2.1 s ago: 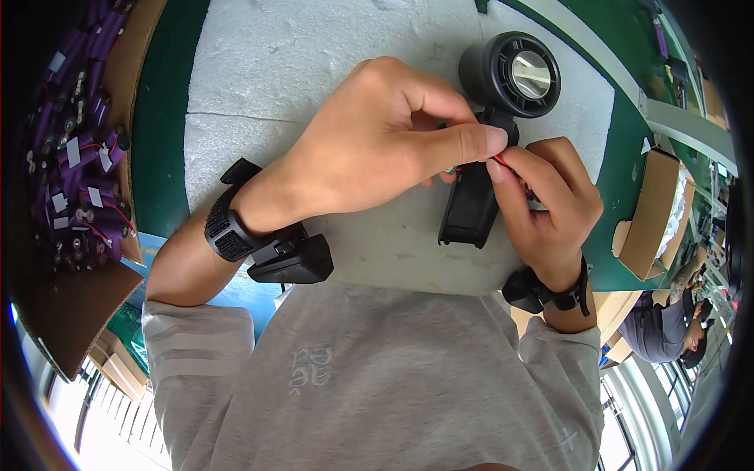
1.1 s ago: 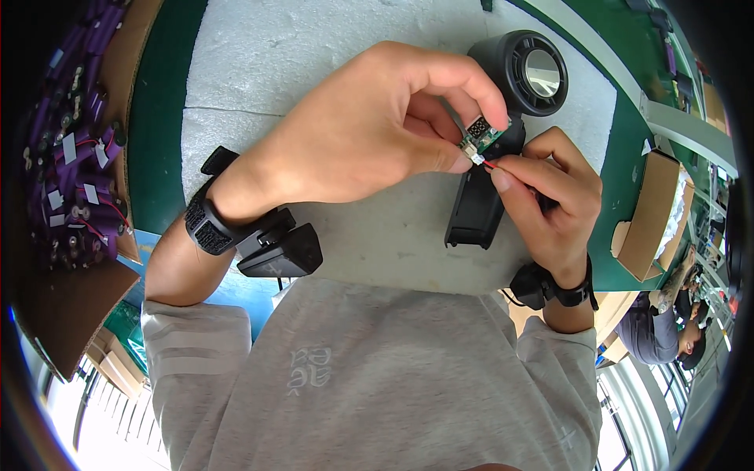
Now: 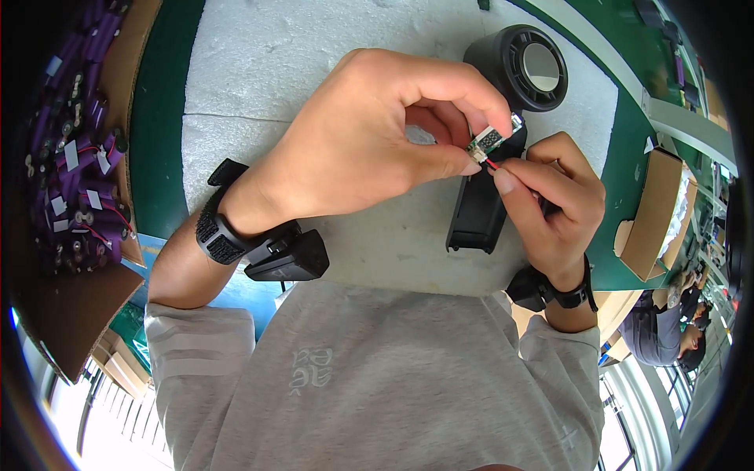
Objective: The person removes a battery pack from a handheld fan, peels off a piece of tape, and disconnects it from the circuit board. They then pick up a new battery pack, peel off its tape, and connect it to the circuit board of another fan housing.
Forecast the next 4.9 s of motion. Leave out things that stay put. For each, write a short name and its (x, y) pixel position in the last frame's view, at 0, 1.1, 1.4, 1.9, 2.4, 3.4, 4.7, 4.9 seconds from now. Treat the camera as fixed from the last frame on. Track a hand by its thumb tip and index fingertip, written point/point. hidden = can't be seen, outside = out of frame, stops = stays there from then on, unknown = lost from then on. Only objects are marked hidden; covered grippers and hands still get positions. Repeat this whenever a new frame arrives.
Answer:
small green circuit board: (490, 140) (503, 148) (504, 152) (503, 151) (498, 143) (487, 150) (500, 143) (492, 133)
left hand: (458, 162)/(500, 134) (454, 149)/(496, 140) (452, 151)/(495, 141) (448, 152)/(489, 142) (453, 156)/(500, 122) (451, 155)/(497, 122) (471, 144)/(509, 131) (470, 151)/(505, 145)
right hand: (496, 176)/(500, 165) (494, 160)/(521, 129) (493, 160)/(508, 118) (490, 161)/(508, 124) (503, 154)/(514, 129) (496, 159)/(502, 139) (500, 153)/(518, 141) (490, 167)/(513, 150)

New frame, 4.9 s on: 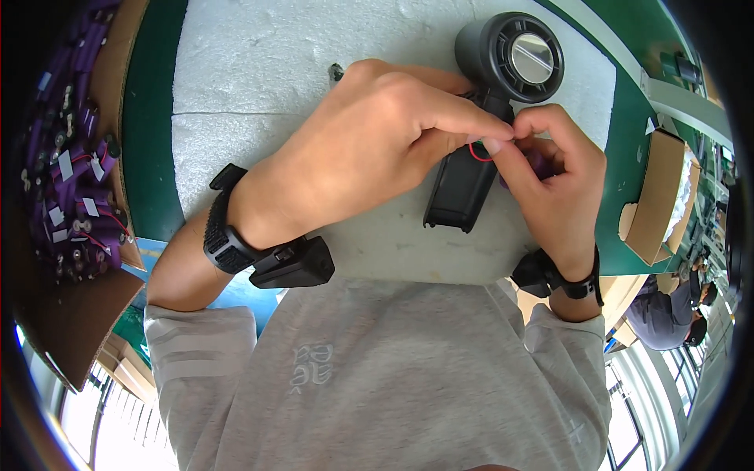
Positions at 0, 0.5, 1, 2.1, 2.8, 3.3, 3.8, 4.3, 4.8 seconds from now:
black handheld fan housing: (492, 108) (466, 72) (463, 71) (468, 70) (468, 66) (467, 64) (471, 64) (463, 69) (466, 69)
purple battery pack: (534, 165) (524, 164) (521, 126) (522, 127) (519, 126) (527, 126) (527, 126) (513, 198) (519, 220)
small green circuit board: (487, 116) (464, 92) (459, 91) (465, 90) (463, 88) (466, 85) (467, 83) (462, 92) (472, 101)
white tape backing: hidden hidden (538, 130) (538, 129) (535, 126) (602, 126) hidden hidden hidden
left hand: (465, 135)/(501, 128) (421, 106)/(471, 88) (416, 105)/(464, 81) (425, 100)/(476, 80) (425, 97)/(475, 76) (437, 96)/(484, 76) (437, 96)/(481, 73) (429, 106)/(480, 82) (441, 116)/(484, 84)
right hand: (487, 152)/(511, 133) (501, 189)/(507, 116) (540, 126)/(547, 108) (540, 151)/(548, 141) (541, 149)/(547, 149) (602, 146)/(605, 137) (580, 162)/(600, 120) (511, 189)/(501, 121) (529, 290)/(491, 147)

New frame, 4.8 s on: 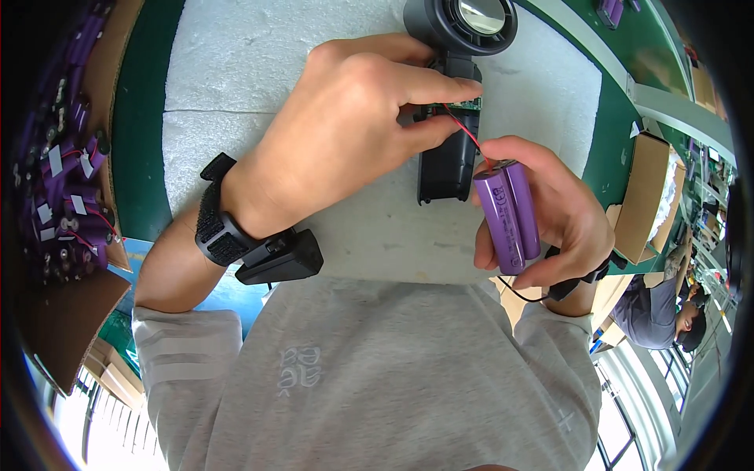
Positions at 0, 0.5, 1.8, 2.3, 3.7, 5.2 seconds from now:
black handheld fan housing: (457, 73) (459, 77) (466, 83) (473, 90) (479, 117) outside
purple battery pack: (508, 217) (509, 206) (457, 167) (460, 170) (457, 186) outside
small green circuit board: (462, 104) hidden hidden hidden (451, 119) hidden
left hand: (432, 118)/(474, 87) (446, 121)/(472, 89) (429, 113)/(478, 85) (438, 116)/(473, 91) (427, 160)/(471, 100) (434, 102)/(462, 52)
right hand: (518, 285)/(480, 148) (506, 255)/(500, 148) (454, 208)/(462, 149) (453, 192)/(478, 178) (445, 203)/(479, 171) (547, 52)/(559, 11)

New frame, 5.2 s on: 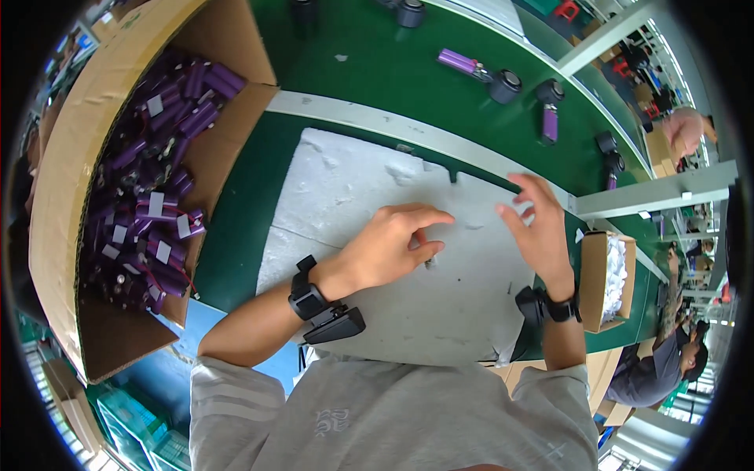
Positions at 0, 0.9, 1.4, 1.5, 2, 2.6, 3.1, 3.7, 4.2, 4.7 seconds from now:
purple battery pack: hidden hidden (377, 136) (452, 194) (479, 260) (481, 261) (473, 255) (474, 250) (473, 253) (477, 260)
white tape backing: hidden hidden (388, 135) (461, 200) hidden hidden hidden hidden hidden hidden
left hand: (437, 251)/(453, 219) (214, 109)/(202, 93) (376, 96)/(389, 106) (458, 158)/(466, 171) (491, 271)/(493, 243) (487, 272)/(493, 245) (479, 262)/(487, 238) (484, 259)/(485, 234) (487, 264)/(487, 233) (485, 272)/(488, 241)
right hand: (504, 208)/(511, 177) (442, 299)/(444, 296) (457, 289)/(458, 292) (469, 277)/(469, 285) (472, 280)/(468, 285) (479, 283)/(468, 290) (468, 278)/(463, 278) (466, 280)/(461, 278) (465, 277)/(459, 281) (474, 283)/(467, 291)

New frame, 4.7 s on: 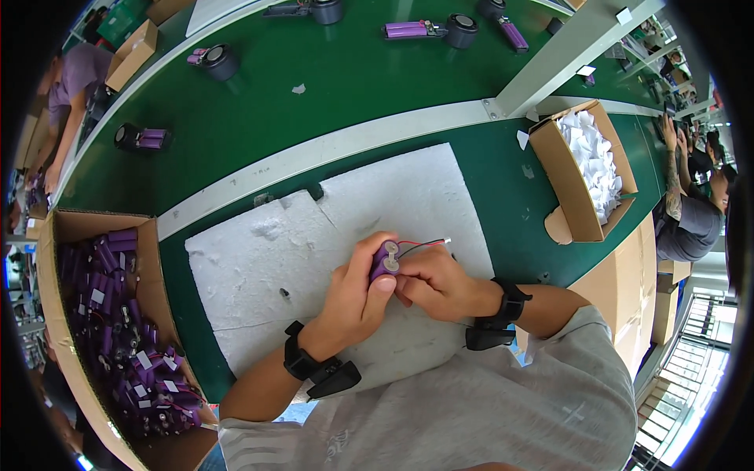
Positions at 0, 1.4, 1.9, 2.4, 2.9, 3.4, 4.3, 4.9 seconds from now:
purple battery pack: (385, 261) (329, 243) (338, 224) (339, 206) (273, 203) (314, 224) (408, 321) (420, 310)
black handheld fan housing: (310, 9) (310, 9) (310, 9) outside (349, 288) (369, 313) (375, 286) (384, 281)
small green circuit board: hidden hidden hidden hidden (343, 299) (348, 333) (361, 322) (368, 322)
left hand: (393, 275)/(387, 235) (300, 231)/(335, 207) (307, 223)/(352, 204) (312, 209)/(354, 190) (250, 197)/(274, 171) (327, 224)/(288, 175) (364, 325)/(368, 306) (375, 329)/(380, 300)
right hand: (399, 284)/(398, 293) (552, 131)/(534, 122) (388, 35)/(388, 29) (375, 2)/outside (418, 202)/(350, 205) (399, 269)/(378, 228) (384, 308)/(382, 304) (396, 303)/(394, 297)

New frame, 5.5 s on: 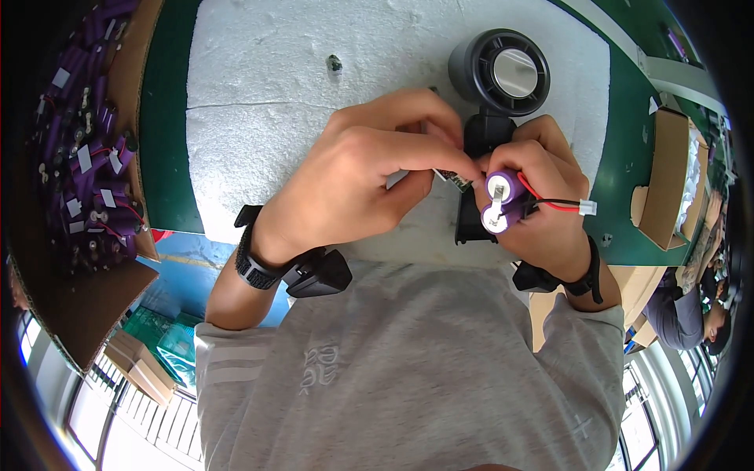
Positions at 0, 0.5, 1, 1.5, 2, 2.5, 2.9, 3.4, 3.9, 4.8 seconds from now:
purple battery pack: (504, 201) (505, 203) (507, 199) (569, 179) (559, 210) (555, 210) (551, 210) (547, 210) (546, 202) (551, 209)
small green circuit board: (454, 178) (465, 168) (475, 158) (464, 151) (457, 141) (459, 145) (456, 147) (452, 150) (460, 147) (484, 146)
left hand: (424, 173)/(470, 164) (446, 190)/(471, 188) (440, 183)/(468, 179) (445, 174)/(467, 163) (468, 172)/(462, 158) (464, 177)/(458, 161) (463, 185)/(459, 166) (446, 181)/(477, 141) (448, 179)/(475, 127) (447, 169)/(484, 133)
right hand: (478, 173)/(493, 164) (484, 180)/(494, 168) (481, 172)/(498, 162) (547, 204)/(535, 155) (511, 203)/(517, 201) (506, 172)/(501, 159) (484, 180)/(490, 164) (485, 180)/(494, 167) (490, 177)/(490, 164) (492, 178)/(497, 162)

